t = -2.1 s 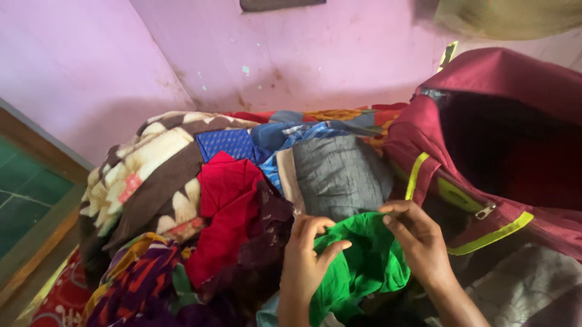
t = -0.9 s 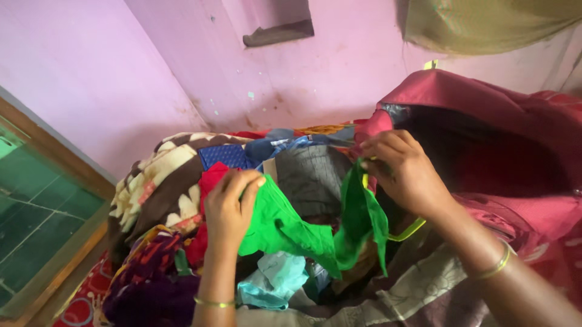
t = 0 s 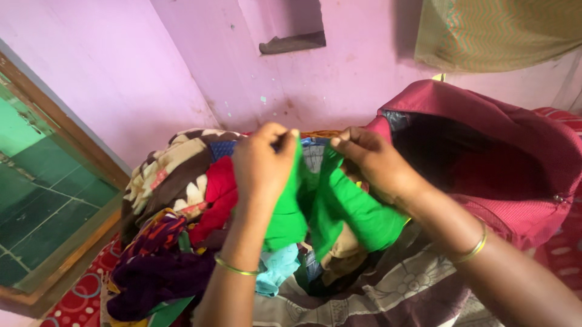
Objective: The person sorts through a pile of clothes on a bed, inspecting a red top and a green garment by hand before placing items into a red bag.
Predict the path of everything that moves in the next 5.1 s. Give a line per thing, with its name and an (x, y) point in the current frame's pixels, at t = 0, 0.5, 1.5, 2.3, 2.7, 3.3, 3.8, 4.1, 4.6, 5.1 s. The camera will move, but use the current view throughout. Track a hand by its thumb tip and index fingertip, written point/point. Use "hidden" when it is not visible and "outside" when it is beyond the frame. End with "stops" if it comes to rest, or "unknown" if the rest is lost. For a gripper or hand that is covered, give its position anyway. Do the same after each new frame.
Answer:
green blouse: (327, 207) (343, 226) (346, 217) (357, 183) (355, 188) (336, 184) (330, 191) (330, 191) (351, 208) (354, 219)
left hand: (295, 130)/(286, 136) (336, 150)/(330, 155) (337, 161)/(334, 156) (324, 203)/(315, 198) (291, 168)/(289, 160) (280, 157)/(277, 148) (272, 157)/(266, 145) (273, 157)/(260, 142) (330, 161)/(321, 137) (309, 176)/(303, 155)
right hand: (335, 142)/(335, 151) (344, 157)/(339, 162) (338, 175)/(341, 148) (362, 139)/(358, 130) (381, 137)/(378, 129) (385, 147)/(381, 141) (378, 153)/(376, 152) (379, 158)/(378, 159) (374, 177)/(370, 154) (344, 163)/(341, 157)

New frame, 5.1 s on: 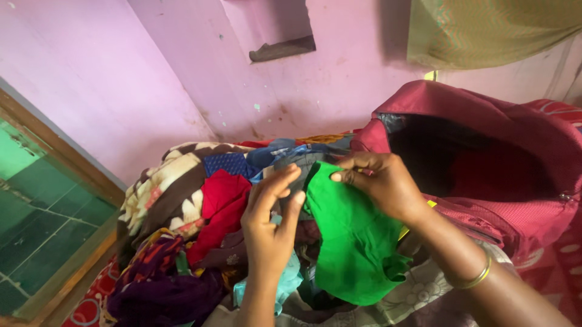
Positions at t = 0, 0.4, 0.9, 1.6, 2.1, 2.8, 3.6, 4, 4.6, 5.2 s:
green blouse: (353, 236) (349, 230) (357, 228) (349, 228) (356, 222) (354, 227) (348, 228) (355, 240) (373, 235) (378, 237)
left hand: (301, 196)/(293, 175) (321, 228)/(306, 198) (342, 233)/(325, 213) (339, 239)/(320, 215) (331, 231)/(313, 212) (316, 219)/(307, 211) (319, 215)/(322, 207) (325, 216)/(330, 210) (336, 223)/(332, 214) (347, 242)/(338, 229)
right hand: (338, 177)/(335, 172) (335, 172)/(329, 171) (342, 173)/(337, 171) (352, 162)/(348, 162) (360, 160)/(360, 158) (373, 178)/(369, 173) (362, 232)/(351, 210) (377, 235)/(360, 215) (390, 221)/(388, 204) (412, 212)/(398, 198)

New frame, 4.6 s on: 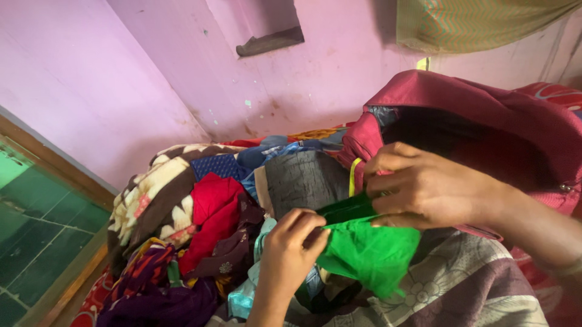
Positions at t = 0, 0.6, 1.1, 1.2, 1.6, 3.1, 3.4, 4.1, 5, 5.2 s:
green blouse: (366, 245) (372, 246) (362, 245) (356, 248) (348, 240) (325, 224) (350, 238) (354, 274) stops
left hand: (327, 233)/(321, 223) (339, 252)/(329, 239) (329, 239)/(317, 230) (320, 231)/(309, 225) (308, 220)/(301, 219) (262, 220)/(260, 210) (320, 232)/(308, 214) (338, 236)/(328, 232) (331, 225)/(320, 225) (328, 224)/(316, 226)
right hand: (383, 231)/(380, 212) (406, 217)/(391, 202) (393, 213)/(385, 201) (387, 208)/(379, 198) (372, 181)/(354, 163) (338, 196)/(335, 186) (331, 221)/(325, 209) (356, 214)/(347, 218) (354, 219)/(345, 213) (349, 232)/(343, 214)

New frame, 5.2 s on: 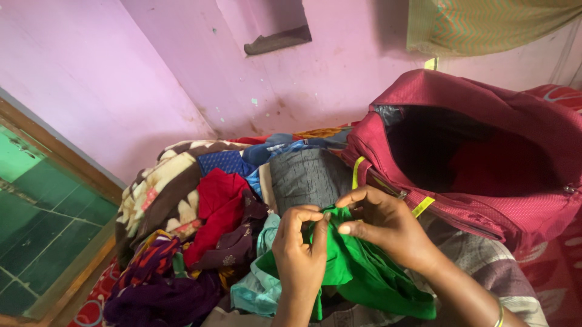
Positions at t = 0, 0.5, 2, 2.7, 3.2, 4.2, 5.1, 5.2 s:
green blouse: (350, 265) (352, 242) (317, 240) (333, 225) (331, 242) (331, 256) (322, 240) (322, 238)
left hand: (326, 216)/(314, 217) (329, 232)/(311, 225) (240, 217)/(234, 210) (280, 191)/(272, 181) (255, 189)/(258, 181) (301, 240)/(289, 210) (296, 240)/(290, 203) (297, 237)/(293, 204)
right hand: (346, 225)/(341, 207) (348, 198)/(345, 195) (370, 186)/(379, 181) (356, 256)/(349, 211) (354, 232)/(345, 242) (351, 208)/(343, 216) (347, 230)/(340, 206) (349, 230)/(343, 206)

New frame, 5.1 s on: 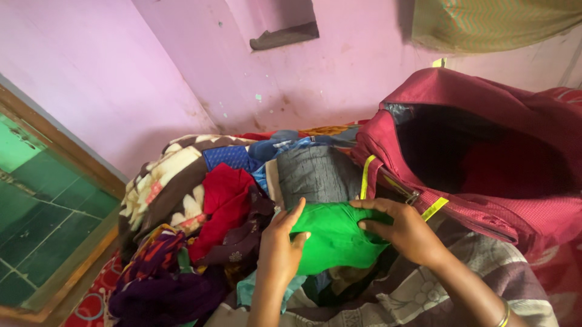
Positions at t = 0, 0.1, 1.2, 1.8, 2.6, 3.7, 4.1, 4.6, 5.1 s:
green blouse: (335, 236) (335, 235) (354, 240) (329, 208) (354, 205) (477, 173) (476, 198) (485, 186) (498, 175)
left hand: (308, 236)/(303, 198) (309, 233)/(305, 199) (344, 218)/(347, 208) (298, 212)/(315, 203) (340, 203)/(343, 186) (467, 166)/(468, 139) (477, 181)/(480, 155) (464, 173)/(470, 146) (396, 180)/(395, 157)
right hand: (360, 227)/(353, 203) (363, 227)/(356, 202) (354, 228)/(351, 210) (350, 251)/(329, 225) (407, 201)/(386, 193) (517, 178)/(506, 161) (514, 197)/(524, 191) (506, 195)/(506, 182) (444, 184)/(446, 162)

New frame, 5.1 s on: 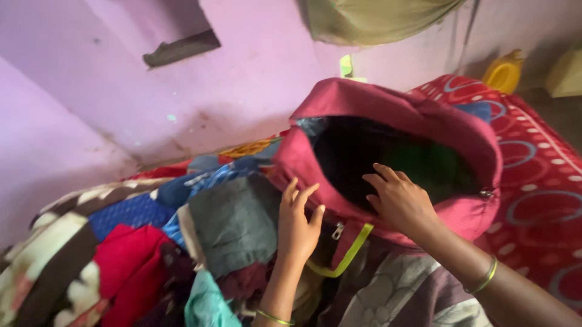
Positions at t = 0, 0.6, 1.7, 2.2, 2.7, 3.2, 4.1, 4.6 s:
light turquoise garment: (207, 304) (207, 304) (207, 304) outside (211, 323) (222, 299) (253, 296) (263, 297)
left hand: (323, 208)/(316, 184) (250, 274)/(240, 257) (175, 290)/(164, 280) (216, 301)/(194, 276) (209, 293)/(194, 277) (201, 292)/(200, 272) (225, 289)/(216, 275) (282, 315)/(268, 276)
right hand: (370, 200)/(367, 176) (300, 259)/(295, 245) (227, 281)/(223, 253) (242, 290)/(234, 268) (254, 294)/(241, 269) (258, 290)/(256, 268) (244, 316)/(235, 283) (248, 322)/(242, 298)

